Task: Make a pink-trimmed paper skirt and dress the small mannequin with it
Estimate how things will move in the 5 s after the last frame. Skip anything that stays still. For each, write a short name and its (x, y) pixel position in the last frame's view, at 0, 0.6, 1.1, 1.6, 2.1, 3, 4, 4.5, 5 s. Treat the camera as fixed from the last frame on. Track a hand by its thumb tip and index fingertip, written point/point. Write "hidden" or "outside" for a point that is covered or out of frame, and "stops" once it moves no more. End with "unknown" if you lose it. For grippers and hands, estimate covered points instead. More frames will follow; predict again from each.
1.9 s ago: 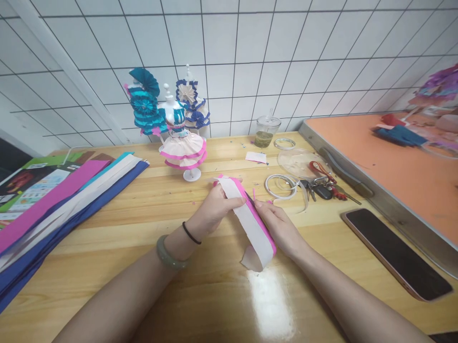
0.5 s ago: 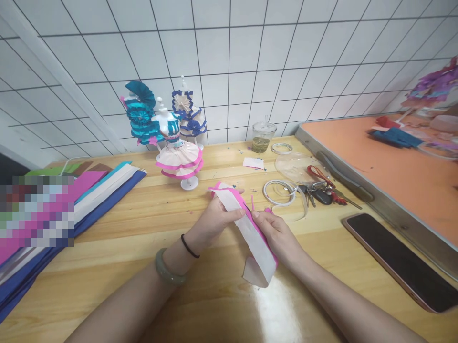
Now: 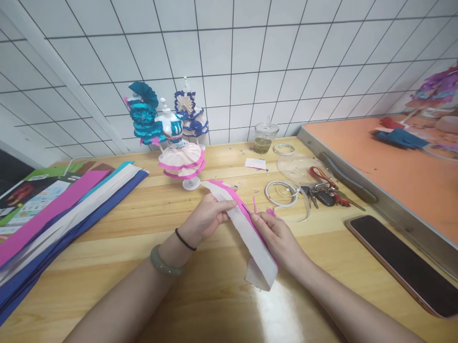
white paper strip with pink trim: (250, 234) (249, 232) (249, 234) (251, 236) (252, 235) (251, 235) (253, 234) (250, 238) (256, 243)
left hand: (239, 203)/(238, 195) (238, 201)/(236, 186) (247, 210)/(244, 192) (250, 213)/(246, 193) (251, 214)/(246, 193) (250, 214)/(245, 192) (246, 206)/(247, 201) (240, 202)/(239, 187) (249, 209)/(247, 191)
right hand: (251, 214)/(260, 234) (251, 214)/(256, 235) (253, 214)/(252, 231) (253, 212)/(253, 230) (254, 213)/(252, 230) (253, 212)/(250, 229) (253, 211)/(256, 229) (250, 215)/(251, 232) (253, 212)/(250, 229)

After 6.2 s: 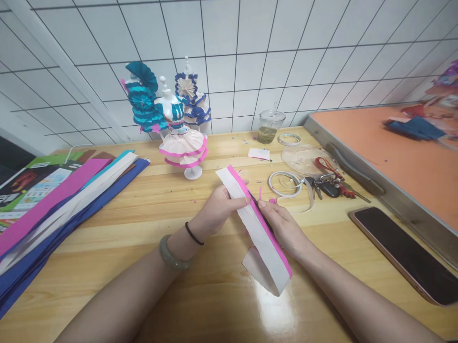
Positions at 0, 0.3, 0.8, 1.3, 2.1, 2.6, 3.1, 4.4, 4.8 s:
white paper strip with pink trim: (260, 235) (262, 236) (262, 237) (261, 236) (260, 232) (266, 246) (266, 246) (266, 247) (264, 244)
left hand: (254, 200)/(251, 185) (254, 200)/(249, 183) (254, 201)/(249, 183) (247, 191)/(248, 190) (243, 191)/(243, 182) (257, 204)/(255, 192) (257, 203)/(255, 194) (250, 195)/(252, 188) (249, 195)/(246, 178)

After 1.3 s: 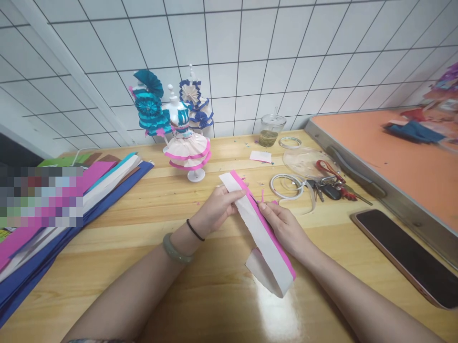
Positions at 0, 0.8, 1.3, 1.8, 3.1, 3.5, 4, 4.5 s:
white paper strip with pink trim: (264, 237) (262, 233) (269, 247) (269, 247) (269, 248) (266, 244) (253, 253) (258, 252)
short white paper offcut: hidden hidden hidden hidden hidden (238, 174) (260, 182) (251, 186)
left hand: (249, 193)/(250, 192) (246, 193)/(246, 184) (260, 205)/(257, 194) (259, 204)/(257, 195) (253, 197)/(255, 190) (251, 197)/(249, 180) (248, 199)/(243, 175) (246, 192)/(235, 173)
right hand: (258, 204)/(259, 220) (257, 204)/(255, 221) (260, 202)/(254, 217) (260, 202)/(255, 216) (259, 202)/(259, 219) (257, 204)/(261, 220) (260, 202)/(265, 224) (258, 203)/(262, 229)

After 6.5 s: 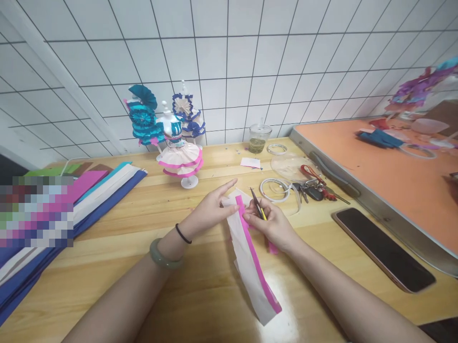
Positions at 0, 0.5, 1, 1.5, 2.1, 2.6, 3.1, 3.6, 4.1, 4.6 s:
white paper strip with pink trim: (249, 261) (247, 259) (239, 261) (229, 266) (231, 250) (234, 250) (241, 252) (243, 251) (235, 251) (249, 254)
small black and yellow snips: (258, 205) (260, 207) (258, 204) (253, 201) (265, 159) (262, 171) (258, 190) (248, 210) (245, 222) (250, 222)
short white paper offcut: (243, 198) (247, 201) (245, 218) (240, 215) (250, 167) (250, 172) stops
left hand: (241, 208)/(236, 180) (243, 204)/(248, 207) (238, 206)/(242, 206) (228, 218)/(231, 217) (225, 196)/(229, 193) (227, 195)/(231, 194) (231, 198)/(231, 197) (228, 197)/(229, 197) (230, 197)/(227, 196) (239, 205)/(235, 193)
right hand: (242, 213)/(251, 213) (246, 215)/(253, 213) (246, 210)/(255, 213) (247, 210)/(250, 209) (258, 162)/(261, 164) unknown

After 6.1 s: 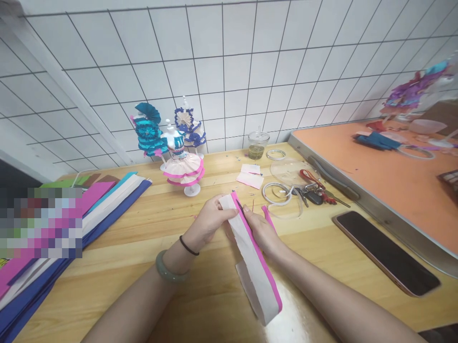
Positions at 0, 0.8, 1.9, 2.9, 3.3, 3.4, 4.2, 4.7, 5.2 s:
left hand: (242, 212)/(239, 207) (238, 207)/(234, 212) (236, 206)/(232, 210) (233, 204)/(231, 209) (234, 204)/(230, 209) (233, 203)/(230, 208) (231, 198)/(229, 205) (238, 207)/(234, 210) (238, 207)/(233, 213)

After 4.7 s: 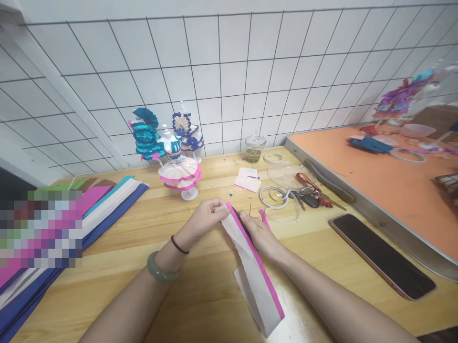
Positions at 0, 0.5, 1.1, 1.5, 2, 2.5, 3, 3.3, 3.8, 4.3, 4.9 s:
white paper strip with pink trim: (255, 269) (257, 270) (257, 272) (257, 273) (257, 274) (258, 268) (258, 270) (257, 280) (258, 280) (257, 281) (258, 272)
small black and yellow snips: (242, 222) (241, 220) (242, 220) (241, 221) (247, 214) (243, 218) (243, 218) (256, 205) (252, 207) (256, 205) (244, 221)
left hand: (234, 211)/(230, 214) (235, 212)/(230, 217) (236, 214)/(232, 222) (237, 215)/(233, 222) (236, 215)/(231, 220) (235, 211)/(232, 215) (236, 212)/(233, 217) (241, 222)/(239, 226) (241, 225)/(238, 232) (240, 221)/(238, 224) (235, 212)/(232, 215)
right hand: (240, 211)/(232, 234) (239, 211)/(236, 234) (239, 212)/(237, 230) (239, 212)/(238, 229) (247, 203)/(249, 225) (241, 209)/(231, 222) (244, 208)/(235, 224) (241, 211)/(244, 209) (239, 214)/(242, 211) (243, 207)/(243, 210) (240, 212)/(234, 226)

